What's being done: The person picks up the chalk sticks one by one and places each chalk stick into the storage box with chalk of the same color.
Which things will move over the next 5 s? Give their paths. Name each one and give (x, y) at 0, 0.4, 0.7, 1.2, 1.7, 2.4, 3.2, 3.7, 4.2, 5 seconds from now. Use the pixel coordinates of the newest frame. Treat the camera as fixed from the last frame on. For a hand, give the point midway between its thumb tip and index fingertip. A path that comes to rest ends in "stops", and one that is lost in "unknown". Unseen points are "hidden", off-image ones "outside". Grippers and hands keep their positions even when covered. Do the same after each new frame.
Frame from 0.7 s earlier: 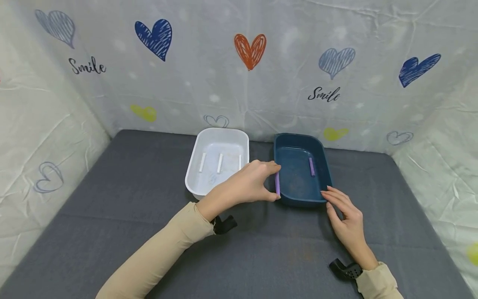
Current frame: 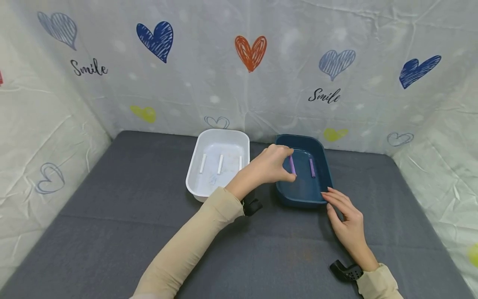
purple chalk stick: (292, 165) (299, 159) (300, 155) (302, 157) (298, 167) stops
left hand: (279, 163) (284, 156) (285, 154) (287, 156) (284, 166) (283, 168) (289, 166) (292, 158) (284, 159) (264, 179)

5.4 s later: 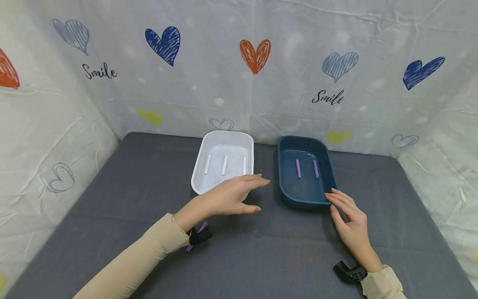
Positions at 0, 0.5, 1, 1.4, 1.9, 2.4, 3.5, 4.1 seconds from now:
purple chalk stick: (197, 237) (197, 237) (197, 237) (196, 237) (198, 236) (201, 234) (225, 229) (239, 226)
left hand: (250, 194) (222, 221) (194, 235) (185, 236) (188, 231) (190, 230) (213, 225) (226, 223)

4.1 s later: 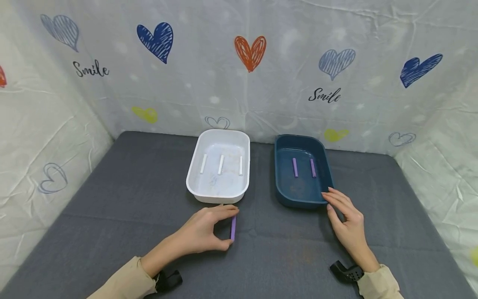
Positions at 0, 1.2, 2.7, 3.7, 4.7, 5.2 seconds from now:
purple chalk stick: (233, 228) (252, 217) (268, 201) (290, 180) (291, 158) (294, 152)
left hand: (222, 223) (239, 213) (256, 200) (277, 179) (278, 158) (282, 152)

